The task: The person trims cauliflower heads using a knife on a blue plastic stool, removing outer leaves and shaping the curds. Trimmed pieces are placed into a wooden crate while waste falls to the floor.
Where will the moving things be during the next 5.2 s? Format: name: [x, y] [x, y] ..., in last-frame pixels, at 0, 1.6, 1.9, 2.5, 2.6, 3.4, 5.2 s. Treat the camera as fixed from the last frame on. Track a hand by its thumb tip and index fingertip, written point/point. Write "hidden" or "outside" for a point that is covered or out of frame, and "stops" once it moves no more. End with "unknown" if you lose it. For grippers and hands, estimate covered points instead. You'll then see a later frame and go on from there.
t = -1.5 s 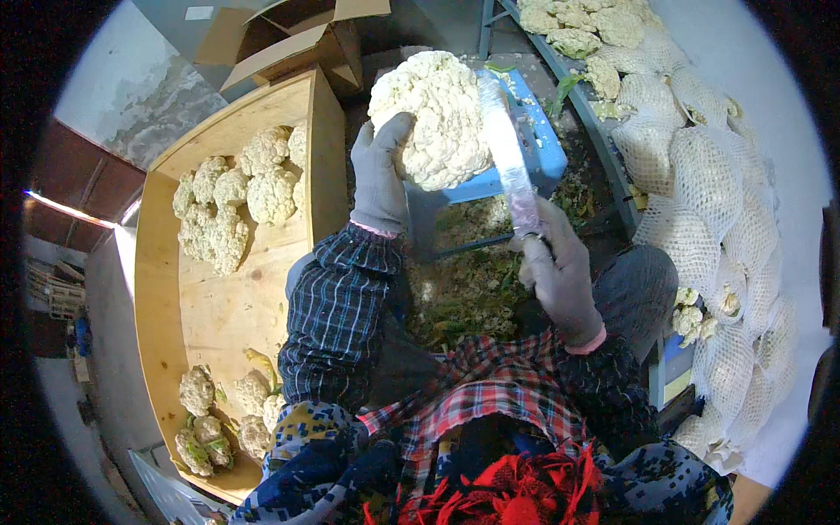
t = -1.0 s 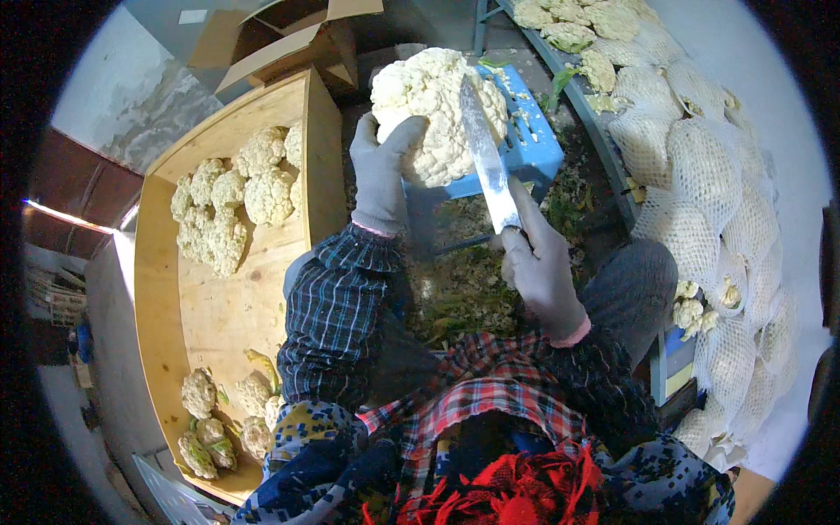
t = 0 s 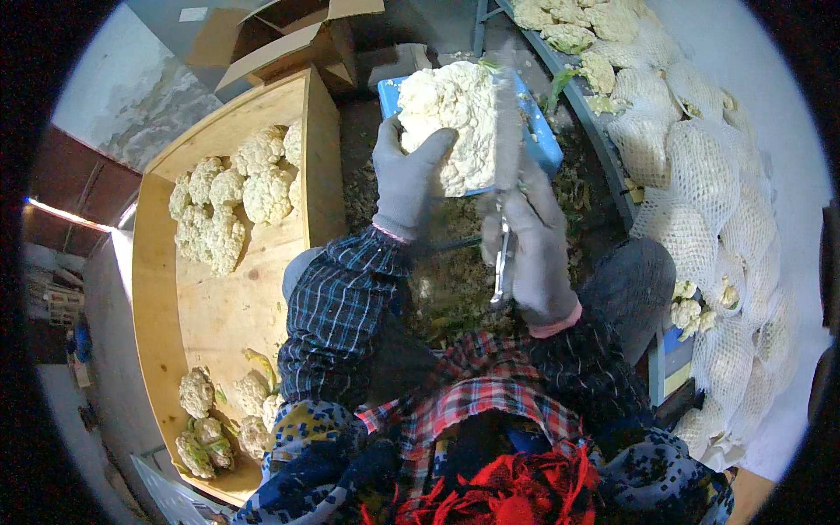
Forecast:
white cauliflower head: [453, 126] [421, 100] [424, 102] [418, 93] [415, 95] [439, 107] [549, 128]
long steel knife: [505, 164] [488, 208] [479, 210] [503, 230] [508, 219] [508, 166] hidden
left hand: [449, 133]/[422, 114] [389, 110]/[376, 100] [401, 115]/[382, 104] [420, 120]/[370, 99] [416, 118]/[369, 99] [385, 116]/[426, 89] [478, 141]/[471, 127]
right hand: [511, 200]/[515, 158] [521, 278]/[507, 230] [503, 272]/[494, 228] [533, 273]/[496, 241] [536, 276]/[508, 243] [516, 143]/[514, 109] [553, 214]/[583, 114]

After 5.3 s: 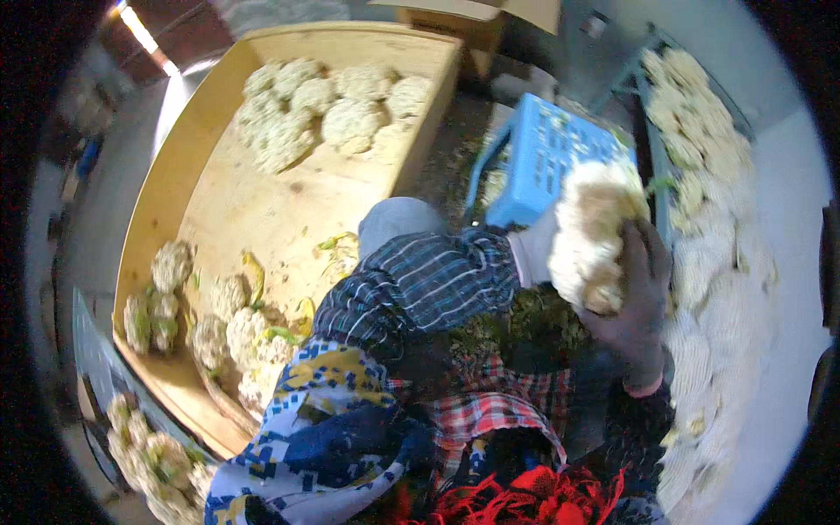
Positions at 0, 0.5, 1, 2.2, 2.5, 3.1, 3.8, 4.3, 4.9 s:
white cauliflower head: [597, 234] [662, 146] [287, 167] [324, 163] stops
left hand: [591, 189]/[612, 186] [541, 97]/[602, 101] [253, 195]/[285, 164] [318, 180]/[327, 172] [352, 232]/[340, 214] [306, 335]/[309, 325] [308, 408]/[308, 400] [318, 303]/[321, 292] [500, 297]/[519, 302]
right hand: [588, 294]/[632, 227] [690, 209]/[704, 148] [563, 135]/[557, 118] [532, 327]/[531, 318] [536, 347]/[535, 339] [535, 335]/[537, 325] [491, 308]/[496, 307] [471, 286]/[479, 283] [543, 392]/[536, 364]

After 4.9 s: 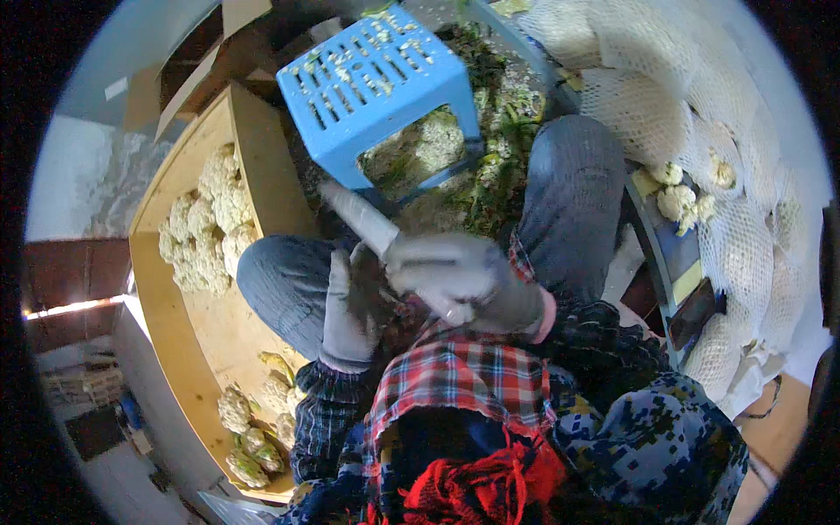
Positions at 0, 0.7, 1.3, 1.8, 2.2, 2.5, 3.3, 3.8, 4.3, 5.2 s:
large cauliflower head: [335, 435] [335, 435] [335, 435] [335, 435] [335, 435] [335, 435] [358, 422] [348, 430] [247, 247] [343, 39]
long steel knife: [374, 230] [400, 244] [428, 134] hidden hidden hidden hidden hidden [301, 72] outside
left hand: [336, 253]/[378, 232] [311, 195]/[339, 179] [409, 271]/[416, 234] [275, 376]/[257, 371] [342, 440]/[341, 434] [347, 428]/[334, 430] [358, 425]/[353, 431] [328, 440]/[329, 438] [231, 250]/[240, 217] [265, 66]/[286, 55]
right hand: [419, 307]/[401, 283] [456, 291]/[441, 276] [474, 204]/[461, 172] [373, 81]/[374, 78] [362, 62]/[373, 73] [364, 65]/[375, 73] [359, 76]/[367, 76] [369, 78]/[374, 74] [354, 135]/[344, 140] [366, 42]/[391, 10]

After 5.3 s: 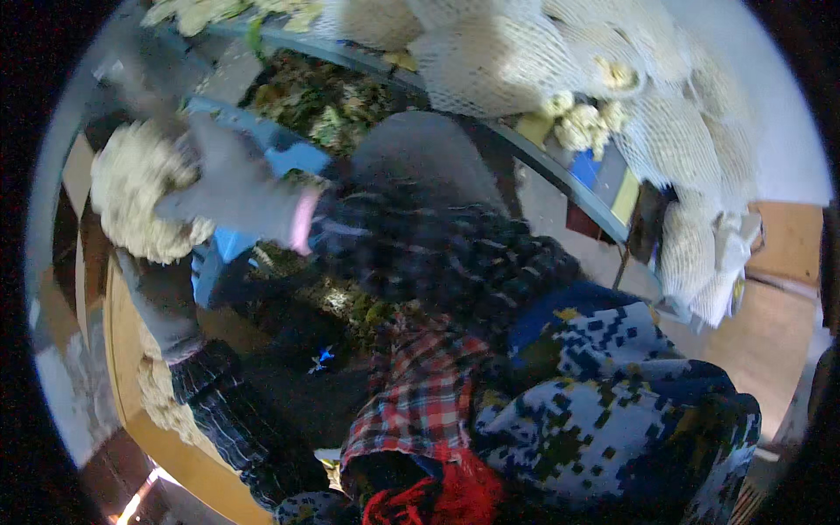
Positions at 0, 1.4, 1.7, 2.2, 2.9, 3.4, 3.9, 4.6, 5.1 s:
large cauliflower head: [150, 192] [153, 248] [149, 239] [154, 220] [157, 202] [156, 194] [160, 234] [141, 256] [142, 263]
long steel knife: [192, 96] [169, 229] [184, 223] [182, 199] [170, 176] [183, 172] [201, 186] [227, 111] [249, 126]
left hand: [126, 254]/[140, 223] [142, 266]/[124, 258] [147, 241]/[113, 244] [154, 217]/[122, 215] [161, 196]/[125, 199] [163, 198]/[129, 194] [151, 262]/[117, 259] [135, 311]/[130, 277] [139, 315]/[130, 281]
right hand: [165, 214]/[172, 142] [240, 258]/[212, 221] [260, 260]/[224, 229] [238, 240]/[217, 214] [204, 199]/[202, 212] [207, 194]/[202, 200] [221, 208]/[220, 199] [261, 116]/[250, 114] [307, 97]/[289, 98]

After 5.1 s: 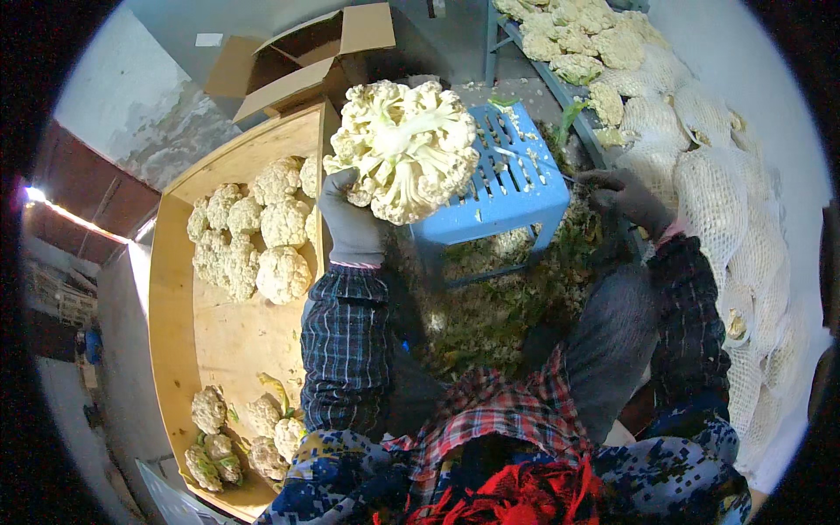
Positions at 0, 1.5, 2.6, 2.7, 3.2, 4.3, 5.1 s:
large cauliflower head: [402, 150] [467, 168] [465, 164] [467, 163] [472, 164] [455, 189] [448, 196]
long steel knife: [541, 168] [475, 89] [499, 210] [505, 212] [499, 211] [473, 150] [484, 138]
left hand: [353, 171]/[367, 144] [455, 177]/[435, 123] [445, 166]/[428, 135] [449, 164]/[429, 133] [460, 176]/[426, 136] [409, 172]/[425, 166] [394, 180]/[409, 176]
right hand: [592, 196]/[576, 181] [475, 168]/[478, 160] [538, 277]/[521, 221] [537, 277]/[524, 222] [535, 291]/[526, 230] [526, 187]/[512, 160] [537, 183]/[526, 155]

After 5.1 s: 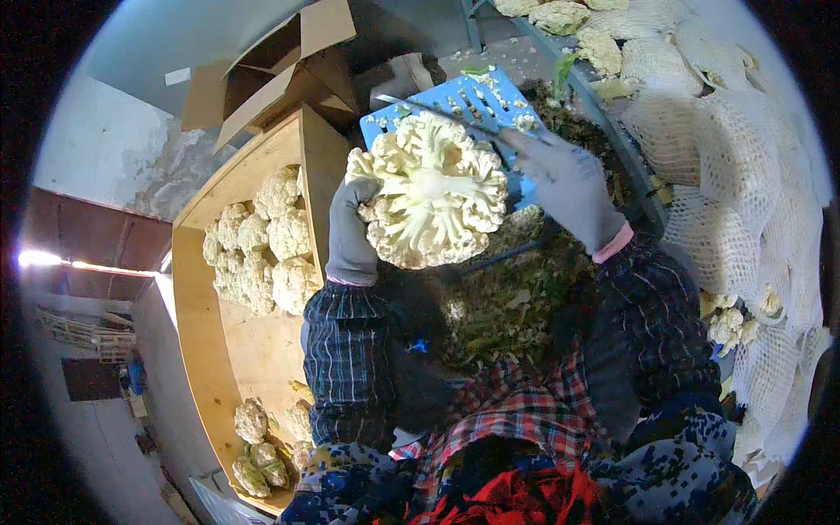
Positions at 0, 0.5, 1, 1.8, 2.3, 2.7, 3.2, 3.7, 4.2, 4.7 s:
large cauliflower head: [428, 190] [427, 197] [409, 187] [420, 200] [416, 190] [397, 184] [392, 180] stops
long steel knife: [453, 119] [442, 139] [473, 89] [469, 119] [468, 133] [501, 111] [492, 108] [503, 103] [503, 107] [469, 123]
left hand: [366, 186]/[381, 177] [366, 191]/[378, 183] [343, 197]/[358, 173] [347, 202]/[375, 161] [347, 191]/[370, 159] [337, 189]/[356, 166] [333, 192]/[347, 165] [326, 192]/[341, 162] [316, 195]/[340, 161] [320, 196]/[342, 163]
right hand: [525, 160]/[506, 130] [511, 167]/[492, 142] [534, 147]/[514, 119] [548, 159]/[522, 130] [547, 159]/[526, 132] [556, 150]/[541, 123] [548, 151]/[536, 121] [552, 147]/[539, 116] [547, 147]/[535, 122] [548, 162]/[527, 129]

